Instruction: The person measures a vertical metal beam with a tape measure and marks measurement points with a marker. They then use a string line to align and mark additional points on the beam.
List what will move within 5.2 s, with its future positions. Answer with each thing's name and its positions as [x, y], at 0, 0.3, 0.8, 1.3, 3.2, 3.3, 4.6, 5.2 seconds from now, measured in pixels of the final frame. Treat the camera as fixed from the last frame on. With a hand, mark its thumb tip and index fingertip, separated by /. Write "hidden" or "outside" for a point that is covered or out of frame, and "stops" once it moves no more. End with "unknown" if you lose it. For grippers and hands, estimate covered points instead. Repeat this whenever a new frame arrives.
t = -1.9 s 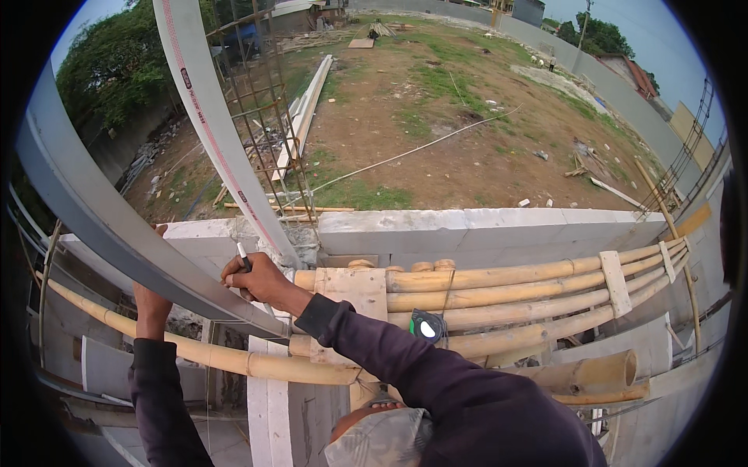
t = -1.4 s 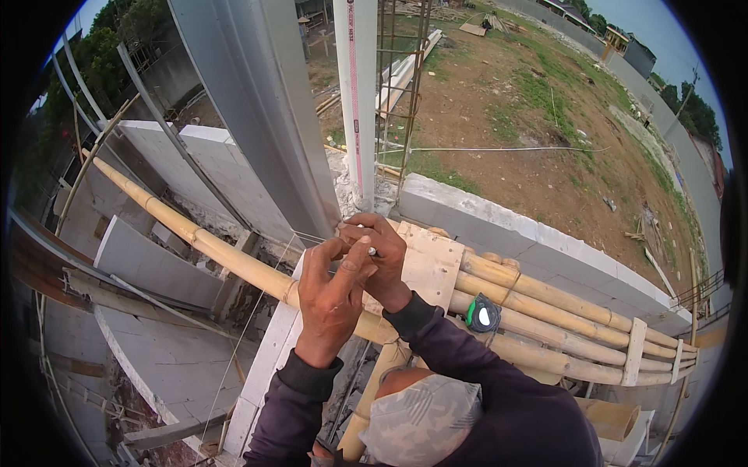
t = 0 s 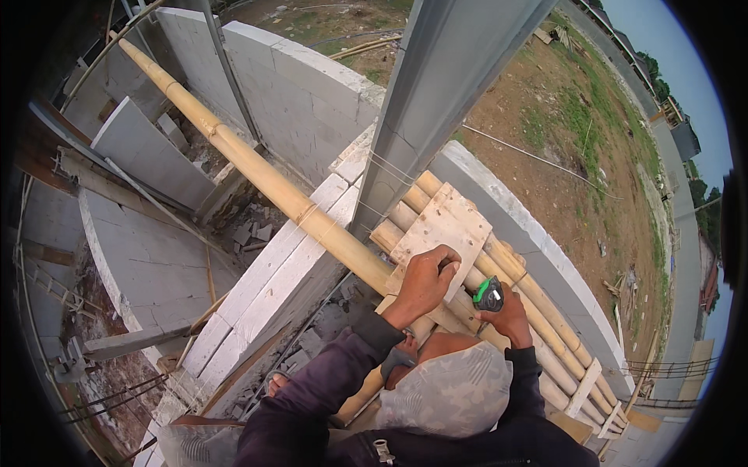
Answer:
green and black tape measure: [489, 295] [495, 293] outside hidden hidden hidden hidden hidden
left hand: [452, 264]/[453, 259] [430, 282]/[427, 281] outside/[445, 402] unknown
right hand: [481, 313]/[505, 282] [487, 309]/[504, 289] outside unknown

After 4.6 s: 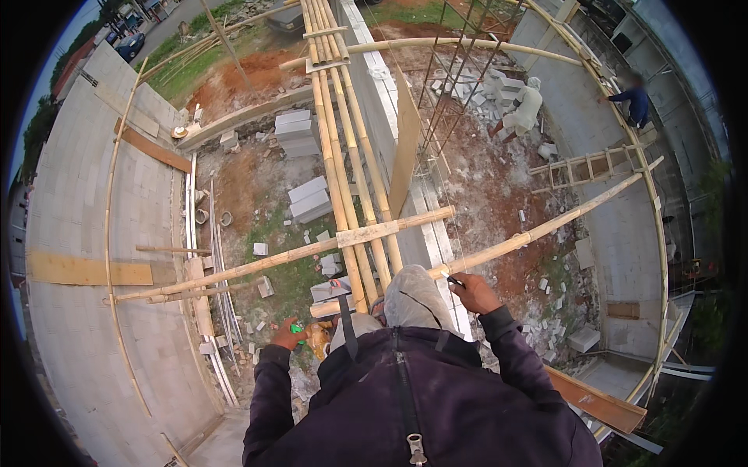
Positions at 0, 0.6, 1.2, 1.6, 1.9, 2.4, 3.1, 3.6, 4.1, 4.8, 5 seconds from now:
green and black tape measure: [297, 330] [249, 255] [267, 110] [280, 45] [277, 27] [275, 4] outside outside outside outside outside
black and white marker: [453, 280] [413, 102] [384, 46] [382, 21] outside outside outside outside outside outside outside
left hand: [307, 336]/[294, 319] [288, 245]/[275, 247] [275, 104]/[264, 109] [287, 41]/[279, 48] [286, 57]/[277, 66] [278, 1]/[274, 6] outside outside outside outside outside
right hand: [451, 287]/[452, 279] [410, 103]/[415, 109] [380, 46]/[386, 51] [378, 21]/[382, 24] outside outside outside outside outside outside outside

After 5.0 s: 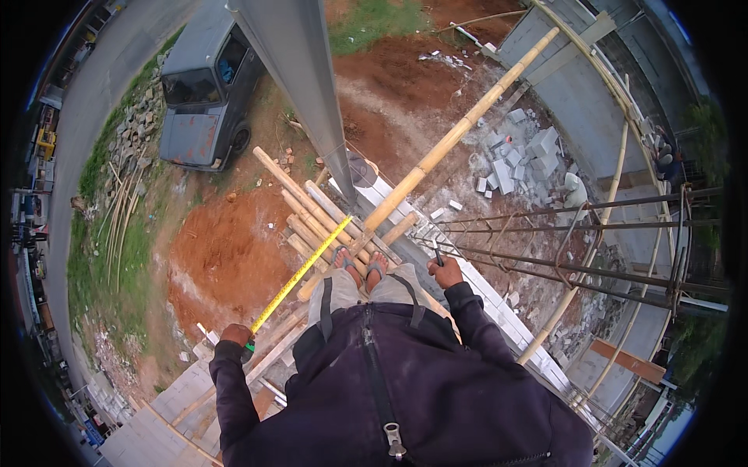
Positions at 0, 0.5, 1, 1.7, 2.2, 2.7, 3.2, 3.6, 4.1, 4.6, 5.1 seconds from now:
green and black tape measure: [247, 349] [238, 304] [244, 269] [253, 234] [249, 257] [255, 247] [285, 251] [283, 243] [241, 224] [278, 215] hidden
black and white marker: [438, 255] [421, 245] [361, 240] hidden hidden [314, 203] [326, 204] [332, 201] [314, 193] [329, 199] [363, 189]
gray baseball cap: [361, 172] [361, 172] [361, 172] [357, 170] [363, 182] [308, 201] stops
left hand: [248, 336]/[251, 337] [241, 283]/[237, 286] [267, 229]/[261, 231] [259, 221]/[255, 223] [243, 244]/[245, 248] [244, 236]/[248, 241] [275, 242]/[280, 242] [275, 234]/[276, 238] [244, 206]/[238, 209] [299, 197]/[292, 196] [312, 201]/[309, 198]
right hand: [429, 266]/[430, 267] [413, 254]/[417, 254] [366, 252]/[368, 251] [360, 191]/[362, 187] [368, 179]/[369, 175] [321, 204]/[320, 202] [331, 207]/[329, 199] [332, 204]/[331, 197] [314, 197]/[316, 194] [326, 207]/[325, 201] [361, 191]/[361, 189]

